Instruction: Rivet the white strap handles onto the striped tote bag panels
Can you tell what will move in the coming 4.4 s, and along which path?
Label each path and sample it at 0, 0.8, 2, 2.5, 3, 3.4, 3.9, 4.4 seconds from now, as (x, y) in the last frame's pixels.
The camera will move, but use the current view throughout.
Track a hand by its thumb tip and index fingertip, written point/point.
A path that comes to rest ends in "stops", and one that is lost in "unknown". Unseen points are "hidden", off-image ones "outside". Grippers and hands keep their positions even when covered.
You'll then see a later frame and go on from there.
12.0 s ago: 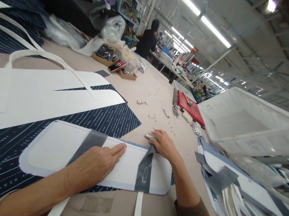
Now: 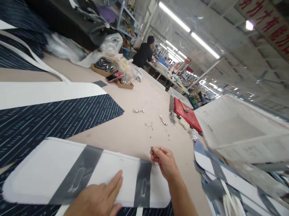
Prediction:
white-handled hand tool: (175, 174) (175, 174) (175, 174) (175, 174) (180, 162) (147, 162) (138, 161) (138, 161)
small metal washer: (152, 148) (124, 160) (123, 158) (122, 160) stops
right hand: (154, 147)/(150, 152) (126, 160)/(123, 164) (125, 161)/(120, 162) (143, 158)/(139, 151) (177, 163)/(178, 160) (163, 151)/(162, 157) (155, 149)/(154, 152) (155, 148)/(154, 150)

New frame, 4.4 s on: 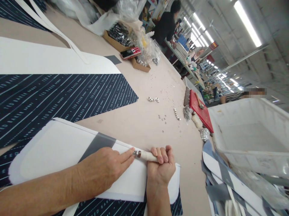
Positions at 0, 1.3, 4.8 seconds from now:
white-handled hand tool: (151, 157) (148, 155) (200, 176)
striped tote panel with white strap: (99, 165) (102, 166) (242, 189)
left hand: (117, 164)/(134, 158) (119, 160)/(128, 158) (149, 191)/(158, 159)
right hand: (171, 147)/(170, 149) (147, 135)/(137, 138) (196, 173)/(195, 169)

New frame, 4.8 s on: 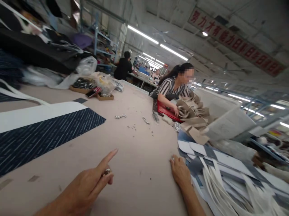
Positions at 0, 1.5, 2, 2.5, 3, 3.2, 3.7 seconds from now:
white-handled hand tool: (173, 159) hidden hidden (181, 171) stops
striped tote panel with white strap: (43, 127) (1, 145) (18, 139) (71, 166) (75, 200) (77, 196) (77, 192)
small silver rivet: hidden hidden hidden (133, 166) (111, 193) (108, 194) (105, 195)
left hand: (108, 172)/(115, 150) (5, 118)/outside (31, 107)/(21, 109) (89, 132)/(87, 133) (104, 163)/(103, 162) (103, 172)/(102, 172) (106, 174)/(107, 182)

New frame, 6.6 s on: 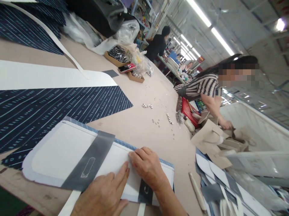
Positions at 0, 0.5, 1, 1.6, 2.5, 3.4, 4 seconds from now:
white-handled hand tool: (198, 192) (198, 192) (198, 192) (195, 185) (146, 156) (146, 148) (141, 146)
striped tote panel with white strap: (99, 165) (100, 163) (103, 160) (104, 164) (100, 162) (100, 162) (95, 160)
small metal washer: (136, 149) (130, 154) (130, 153) (130, 153) (130, 154) (130, 154) hidden
right hand: (133, 157)/(130, 158) (133, 154)/(130, 157) (132, 155)/(129, 155) (194, 184)/(193, 182) (165, 146)/(160, 150) (164, 138)/(158, 140) (143, 145)/(134, 147)

